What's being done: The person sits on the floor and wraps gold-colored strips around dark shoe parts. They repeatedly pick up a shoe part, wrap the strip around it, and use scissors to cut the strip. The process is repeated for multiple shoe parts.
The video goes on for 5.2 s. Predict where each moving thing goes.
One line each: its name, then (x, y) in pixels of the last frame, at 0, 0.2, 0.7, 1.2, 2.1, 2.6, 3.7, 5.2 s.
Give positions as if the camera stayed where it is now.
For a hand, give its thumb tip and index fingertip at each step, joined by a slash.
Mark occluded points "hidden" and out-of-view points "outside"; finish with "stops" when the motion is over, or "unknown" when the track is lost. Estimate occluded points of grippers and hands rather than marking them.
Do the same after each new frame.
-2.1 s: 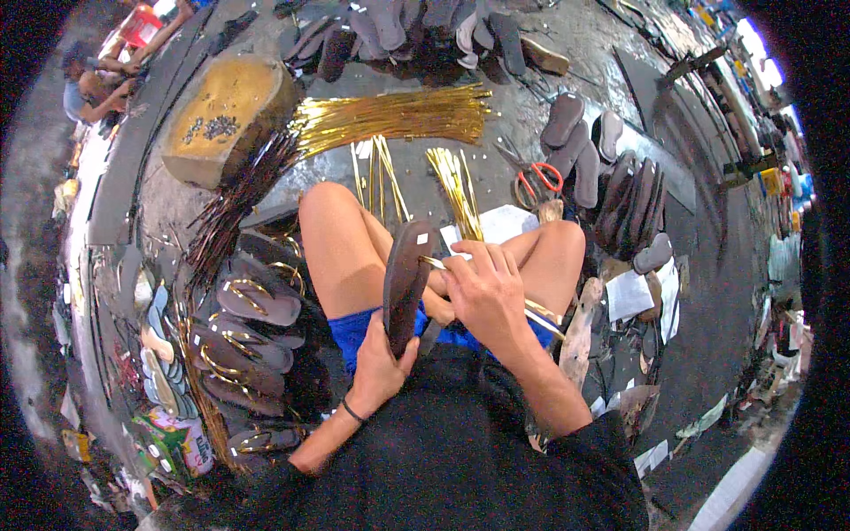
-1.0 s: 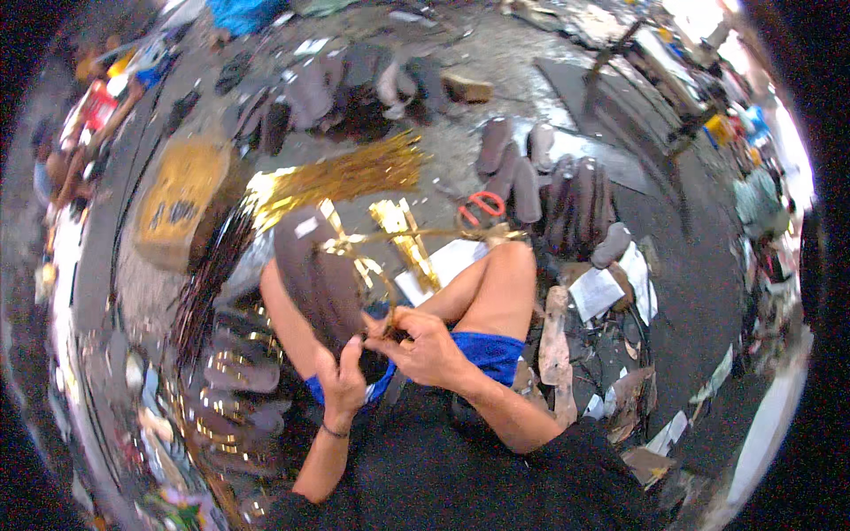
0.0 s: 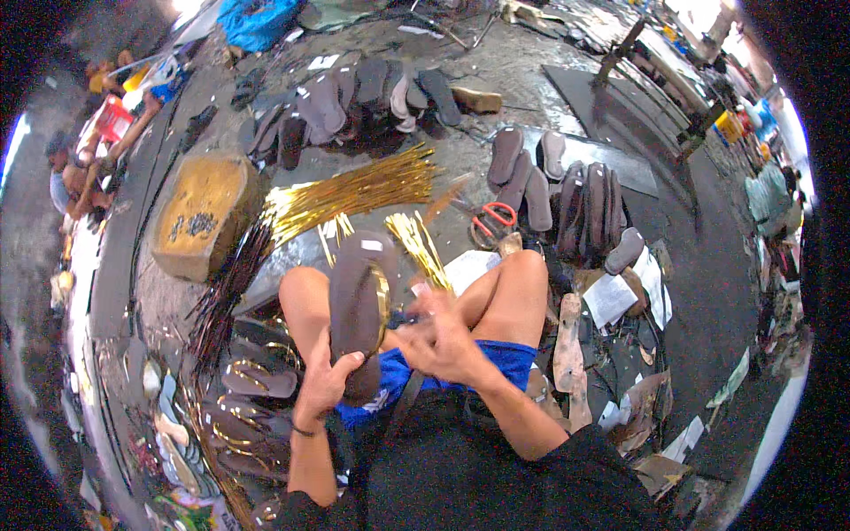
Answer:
dark brown sandal sole: (360, 312) (377, 339) (367, 361) (376, 371) (426, 353) (417, 352) (328, 258) hidden
gold strap strips: (382, 303) (433, 306) (395, 376) (398, 381) (435, 335) (426, 333) (304, 263) hidden
red-handled scissors: (487, 219) (487, 219) (487, 219) (487, 219) (487, 219) (487, 219) (485, 213) (471, 213)
left hand: (362, 355)/(355, 326) (358, 394)/(343, 360) (369, 363)/(364, 349) (371, 373)/(364, 347) (396, 392)/(407, 386) (433, 378)/(408, 339) (319, 270)/(330, 256) (210, 397)/(183, 397)
right hand: (410, 316)/(411, 297) (455, 279)/(447, 269) (390, 353)/(389, 341) (403, 365)/(396, 352) (443, 302)/(431, 289) (424, 292)/(418, 271) (479, 227)/(496, 212) (483, 207)/(494, 197)

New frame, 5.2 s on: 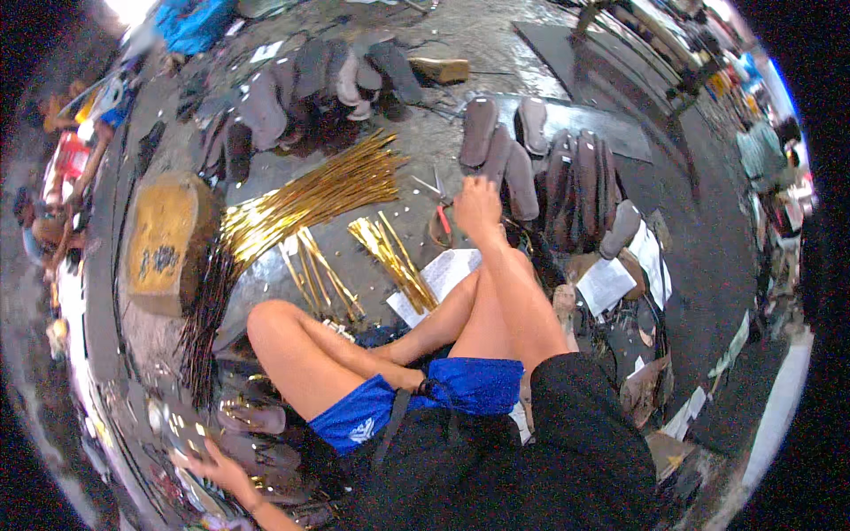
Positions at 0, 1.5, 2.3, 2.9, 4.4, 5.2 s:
dark brown sandal sole: (521, 182) (306, 395) (306, 418) (306, 418) (341, 415) (405, 363)
gold strap strips: hidden hidden (329, 362) (345, 382) (395, 400) (431, 346)
left hand: (204, 441)/(181, 444) (286, 387)/(253, 370) (286, 328)/(279, 308) (318, 359)/(302, 340) (346, 419)/(329, 398) (401, 409)/(386, 388)
right hand: (457, 197)/(470, 185) (358, 355)/(364, 344) (365, 387)/(358, 378) (345, 382)/(339, 357) (376, 403)/(358, 384) (437, 353)/(442, 350)

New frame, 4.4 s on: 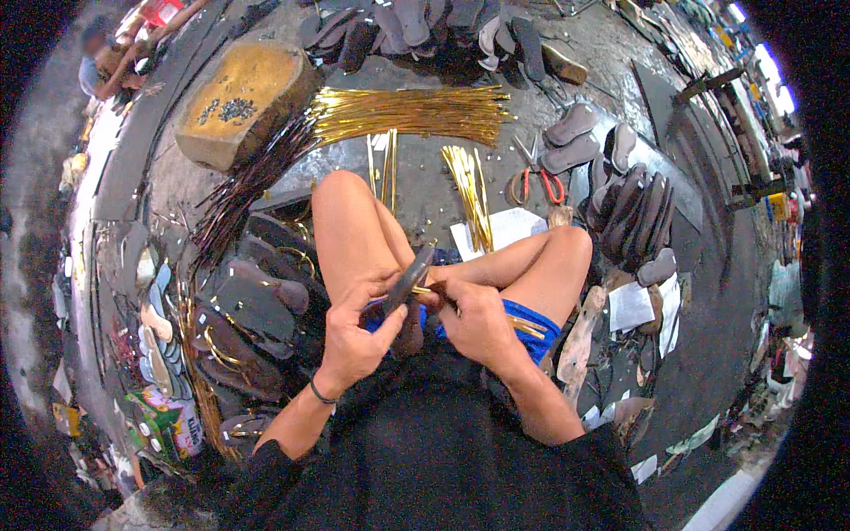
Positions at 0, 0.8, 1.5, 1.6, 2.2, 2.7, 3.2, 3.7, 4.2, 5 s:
dark brown sandal sole: (406, 295) (469, 278) (407, 200) (413, 198) (405, 210) (422, 245) (395, 300) (408, 306) (389, 283) (449, 300)
gold strap strips: (458, 303) (504, 268) (476, 186) (480, 190) (464, 225) (462, 254) (422, 319) (423, 326) (421, 287) (449, 275)
left hand: (403, 305)/(397, 276) (441, 326)/(436, 299) (426, 267)/(414, 245) (431, 269)/(417, 244) (425, 278)/(416, 256) (400, 300)/(393, 274) (396, 300)/(393, 287) (408, 313)/(407, 288) (388, 287)/(386, 266) (443, 324)/(447, 300)
right hand: (436, 301)/(428, 274) (509, 275)/(511, 276) (453, 267)/(457, 264) (455, 257)/(463, 255) (442, 275)/(448, 272) (485, 241)/(495, 220) (431, 300)/(431, 290) (426, 302)/(434, 293) (432, 303)/(449, 264) (463, 242)/(473, 221)

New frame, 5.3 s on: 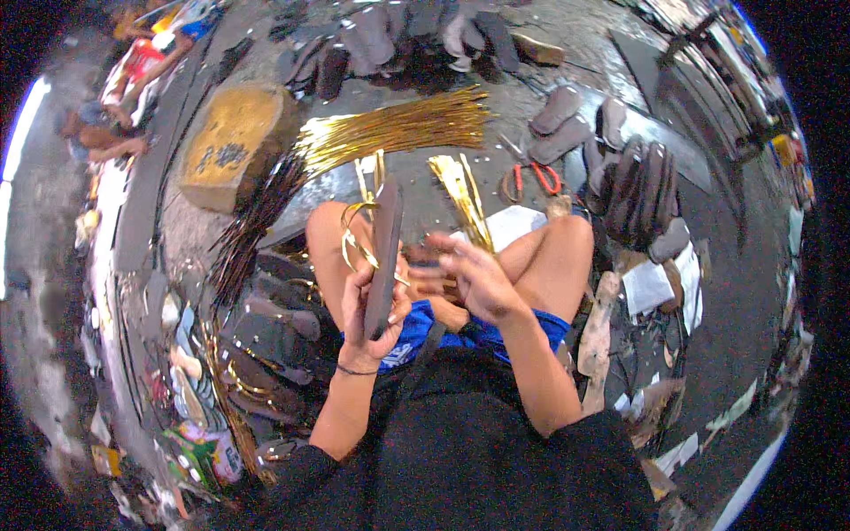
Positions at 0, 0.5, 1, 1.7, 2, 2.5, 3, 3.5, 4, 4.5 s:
dark brown sandal sole: (382, 259) (331, 262) hidden hidden hidden hidden hidden hidden hidden hidden
gold strap strips: (356, 239) (304, 253) hidden hidden hidden hidden hidden hidden hidden hidden
dark brown sandal sole: (554, 110) (554, 110) (562, 103) (349, 297) (353, 298) (364, 314) (364, 314) (364, 314) (364, 314) (380, 302)
gold strap strips: hidden hidden hidden (377, 178) (411, 196) (417, 237) (414, 277) (408, 274) (415, 272) (413, 292)
left hand: (370, 267)/(402, 262) (322, 287)/(319, 269) (241, 381)/(195, 388) (342, 307)/(311, 289) (352, 306)/(322, 281) (379, 199)/(376, 182) (380, 224)/(364, 196) (377, 230)/(366, 202) (399, 272)/(386, 247) (366, 307)/(332, 276)
right hand: (437, 259)/(431, 236) (387, 271)/(382, 260) (523, 128)/(544, 118) (368, 207)/(385, 182) (420, 214)/(427, 208) (428, 253)/(423, 252) (444, 309)/(433, 291) (440, 316)/(434, 300) (411, 273)/(411, 255) (390, 295)/(393, 283)

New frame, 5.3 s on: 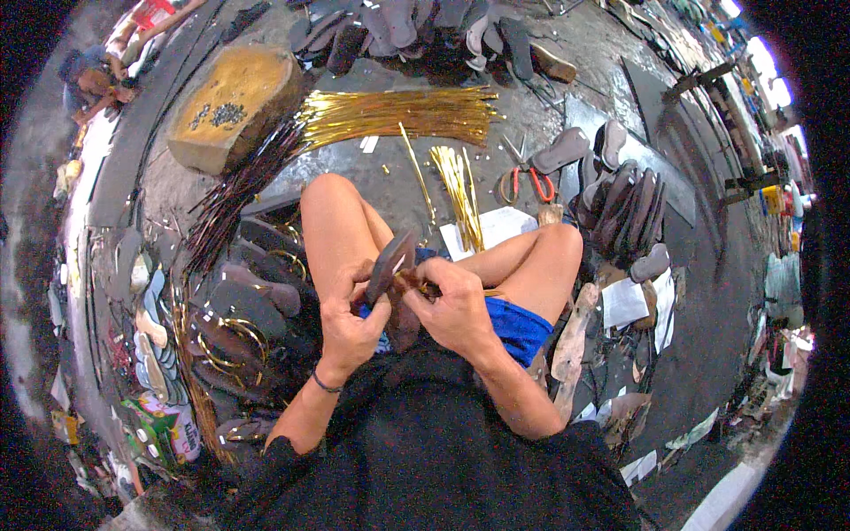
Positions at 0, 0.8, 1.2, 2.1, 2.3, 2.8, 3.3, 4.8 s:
dark brown sandal sole: (394, 285) (451, 305) (457, 274) (397, 205) (398, 204) (422, 226) (383, 297) (466, 275)
gold strap strips: (420, 283) (478, 304) (535, 263) (472, 207) (471, 222) (481, 234) (416, 317) (491, 261)
left hand: (386, 298)/(376, 269) (436, 325)/(430, 308) (420, 320)/(419, 293) (421, 280)/(410, 255) (420, 279)/(410, 255) (402, 292)/(398, 267) (377, 282)/(370, 269) (405, 313)/(424, 302)
right hand: (410, 289)/(415, 279) (474, 318)/(467, 305) (520, 262)/(528, 255) (445, 267)/(456, 263) (435, 274)/(445, 271) (476, 237)/(485, 220) (431, 293)/(431, 278) (482, 226)/(500, 210)

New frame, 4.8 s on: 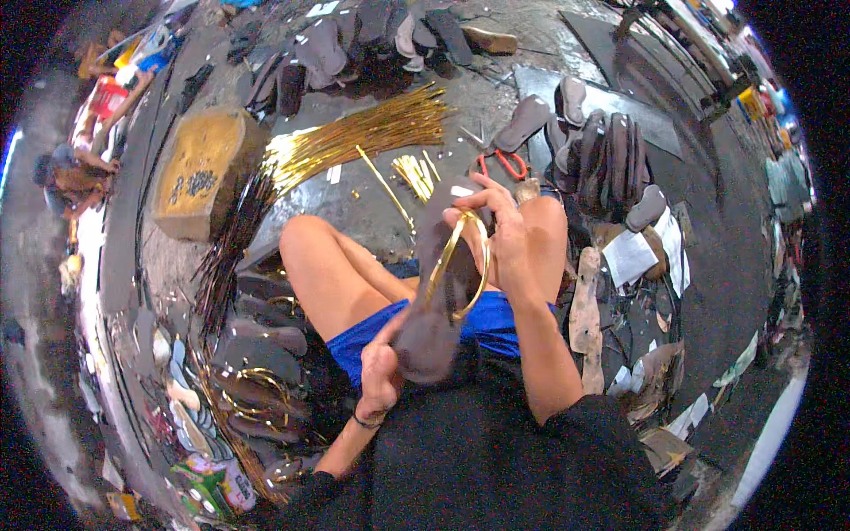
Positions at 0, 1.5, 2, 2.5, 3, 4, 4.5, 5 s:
dark brown sandal sole: (521, 125) (486, 105) (343, 308) (338, 308) (345, 326) stops
gold strap strips: (385, 187) (385, 187) (382, 180) (435, 182) (382, 247) (387, 300) (381, 272) (382, 274)
left hand: (391, 330)/(409, 315) (246, 383)/(211, 385) (335, 305)/(296, 290) (328, 307)/(286, 293) (329, 180)/(332, 164) (342, 232)/(338, 211) (339, 232)/(335, 214) (369, 251)/(363, 235)
right hand: (444, 227)/(458, 207) (484, 131)/(484, 140) (400, 208)/(409, 204) (448, 199)/(456, 196) (423, 277)/(413, 269) (414, 291)/(402, 282) (423, 275)/(413, 269) (389, 275)/(388, 252)

